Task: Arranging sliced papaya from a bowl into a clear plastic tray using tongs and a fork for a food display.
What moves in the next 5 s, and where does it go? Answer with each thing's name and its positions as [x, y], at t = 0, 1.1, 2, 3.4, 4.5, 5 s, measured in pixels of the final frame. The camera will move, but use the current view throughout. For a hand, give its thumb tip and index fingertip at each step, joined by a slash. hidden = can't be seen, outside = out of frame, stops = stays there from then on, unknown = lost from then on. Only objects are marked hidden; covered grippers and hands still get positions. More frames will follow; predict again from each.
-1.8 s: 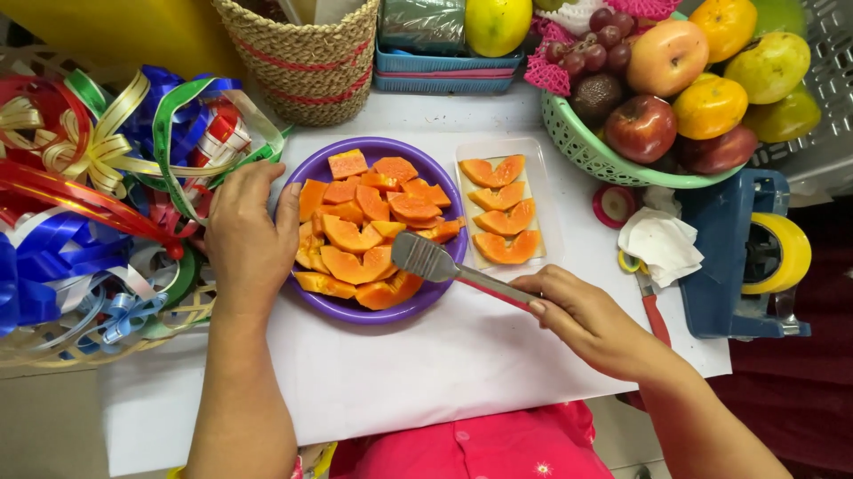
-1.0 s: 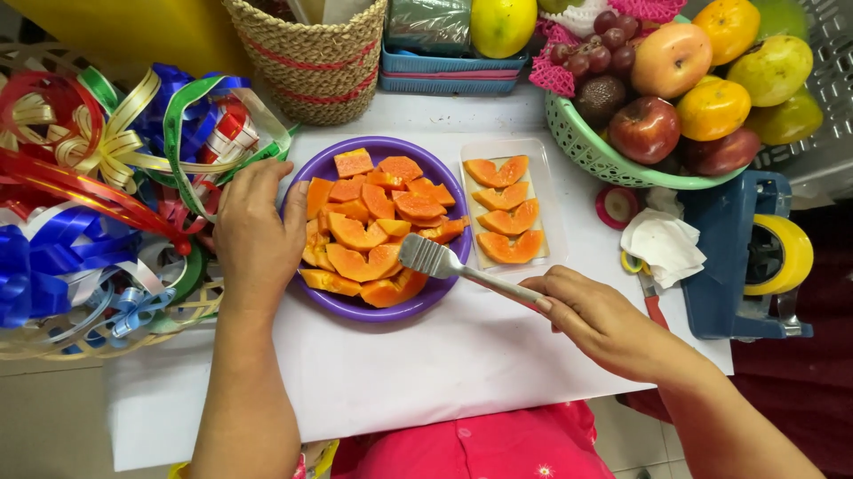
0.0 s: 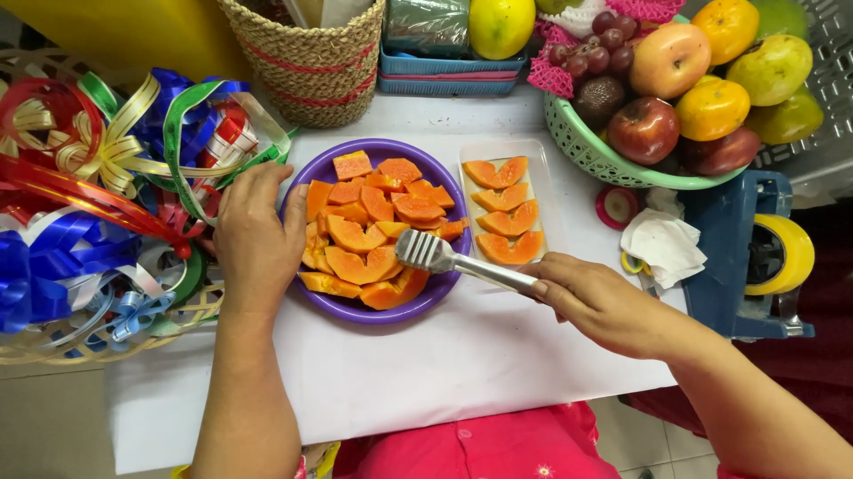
metal tongs: [480, 269] [443, 298] [558, 246] [558, 237] [568, 236] [557, 219]
curved papaya slice: [361, 270] [350, 269] [474, 204] [496, 187] [500, 185] [505, 182]
right hand: [537, 280]/[517, 286] [488, 325]/[470, 324] [605, 279]/[581, 270] [588, 272]/[572, 260] [614, 277]/[608, 244] [595, 258]/[596, 224]

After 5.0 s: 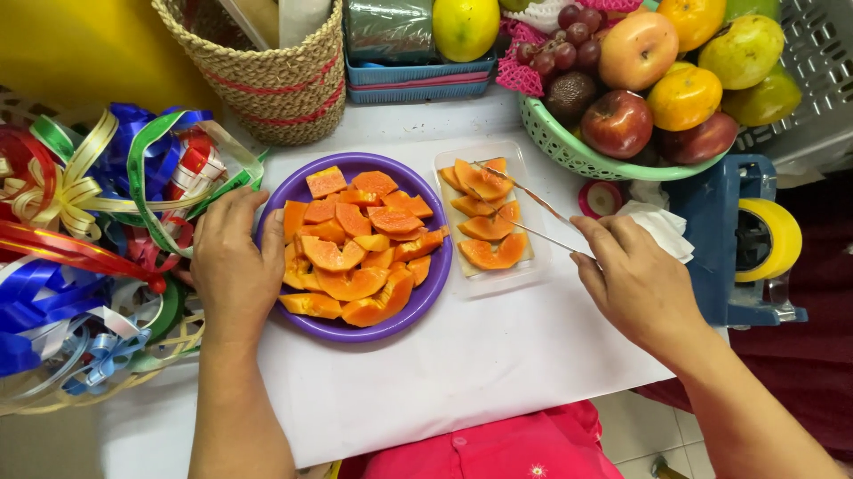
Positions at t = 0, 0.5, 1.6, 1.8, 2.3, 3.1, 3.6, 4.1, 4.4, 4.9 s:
metal tongs: [540, 220] [533, 204] [537, 196] [554, 188] [498, 279] [477, 285] [474, 286] [477, 297] [465, 298] [481, 303]
right hand: [580, 257]/[578, 222] [571, 235]/[568, 199] [594, 217]/[575, 186] [621, 216]/[597, 186] [566, 297]/[530, 289] [539, 301]/[514, 276] [532, 295]/[505, 275] [532, 300]/[503, 281] [516, 292]/[492, 288] [533, 298]/[511, 304]

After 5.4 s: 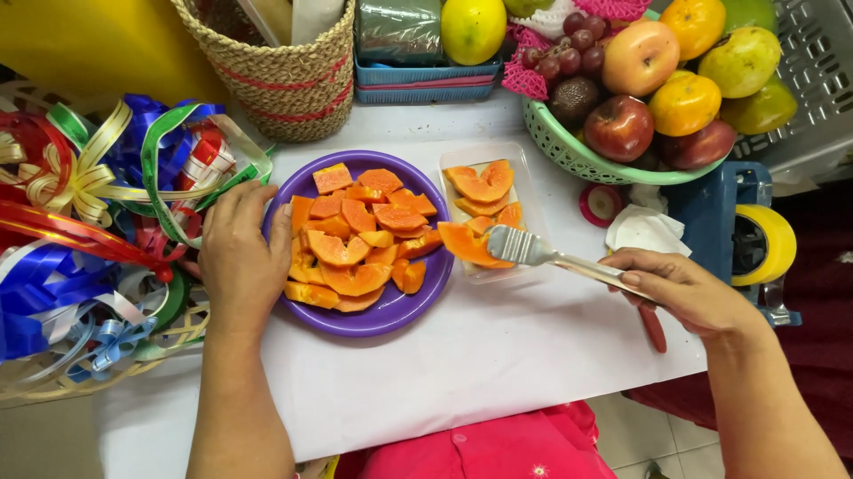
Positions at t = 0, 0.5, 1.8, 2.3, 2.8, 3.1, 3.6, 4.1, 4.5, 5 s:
metal tongs: [570, 263] [585, 238] [599, 201] [604, 254] [588, 214] [562, 213] [559, 218] [565, 216] [564, 218] [577, 196]
curved papaya slice: [472, 247] [490, 225] [500, 226] [500, 226] [492, 221] [487, 224] [487, 227] [489, 227] stops
right hand: [623, 279]/[597, 273] [634, 248]/[608, 248] [665, 216]/[636, 204] [676, 258]/[644, 252] [658, 232]/[629, 214] [619, 229]/[594, 210] [619, 230]/[592, 209] [630, 231]/[601, 210] [631, 230]/[599, 209] [644, 223]/[614, 186]

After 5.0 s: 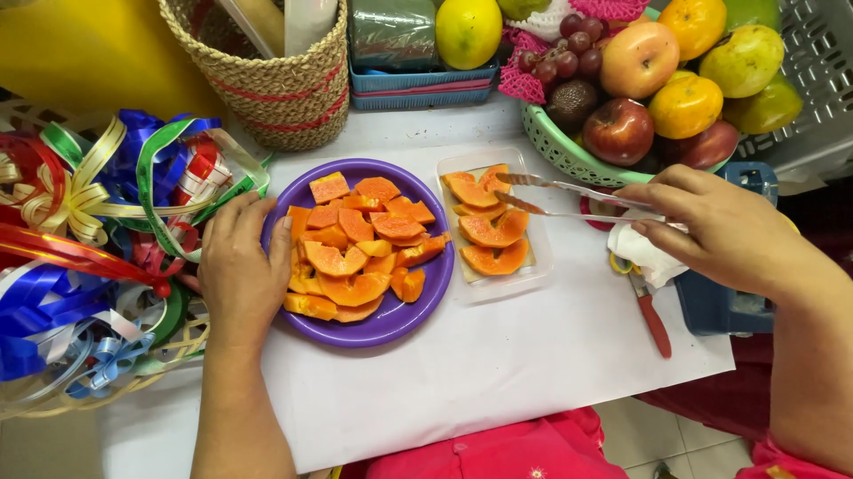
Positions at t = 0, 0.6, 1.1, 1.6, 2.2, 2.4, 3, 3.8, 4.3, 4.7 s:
metal tongs: [577, 202] [563, 201] [567, 197] [549, 178] [542, 173] [546, 169] [541, 180] stops
right hand: [645, 230]/[614, 192] [629, 226]/[601, 194] [627, 223]/[603, 187] [611, 198]/[588, 167] [599, 186]/[574, 159] [607, 179]/[585, 156] [598, 195]/[577, 163] [598, 188]/[575, 164] [603, 185]/[583, 158] [589, 175]/[567, 157]

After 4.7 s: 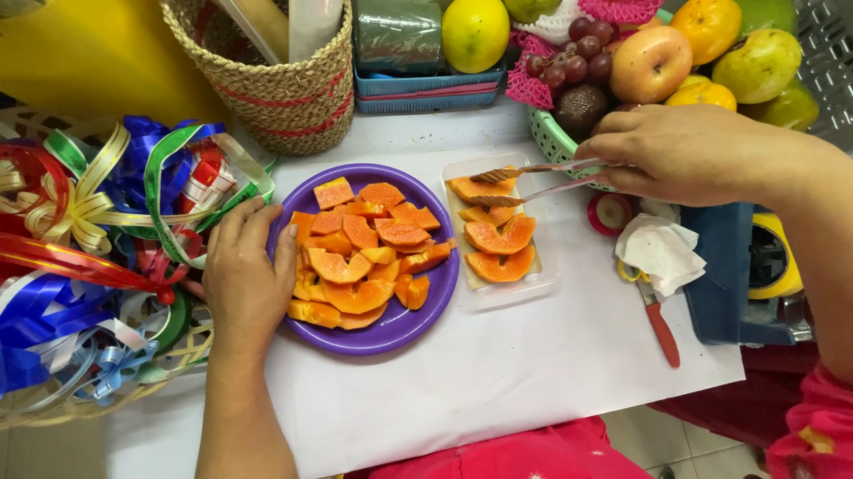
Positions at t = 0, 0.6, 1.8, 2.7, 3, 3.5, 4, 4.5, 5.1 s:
metal tongs: [546, 180] [548, 180] [582, 247] [607, 238] [577, 260] [480, 302] [471, 309] stops
right hand: [599, 180]/[576, 161] [608, 180]/[588, 166] [654, 270]/[627, 236] [685, 259]/[651, 220] [659, 281]/[618, 256] [535, 320]/[510, 296] [526, 330]/[503, 305] [517, 354]/[500, 320] [522, 341]/[495, 322]

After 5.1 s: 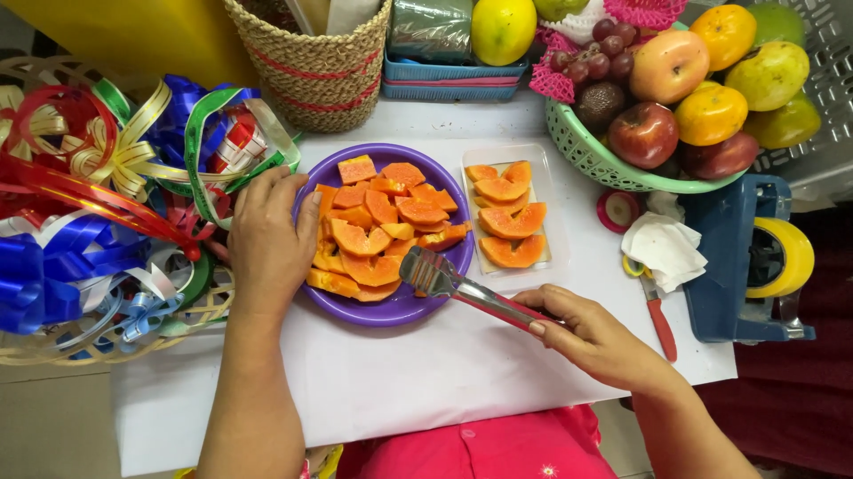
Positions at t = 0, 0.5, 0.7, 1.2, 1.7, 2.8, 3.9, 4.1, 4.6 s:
metal tongs: [482, 295] [481, 293] [477, 302] [463, 310] [458, 308] [443, 313] [603, 279] [603, 272] [605, 267]
curved papaya slice: [372, 273] [372, 273] [372, 273] [359, 275] [358, 275] [352, 281] [507, 263] stops
right hand: [535, 324]/[507, 306] [542, 316]/[513, 304] [533, 334]/[509, 308] [515, 334]/[490, 324] [515, 329]/[487, 325] [488, 337]/[466, 329] [656, 294]/[628, 288] [655, 286]/[627, 277] [659, 276]/[632, 277]

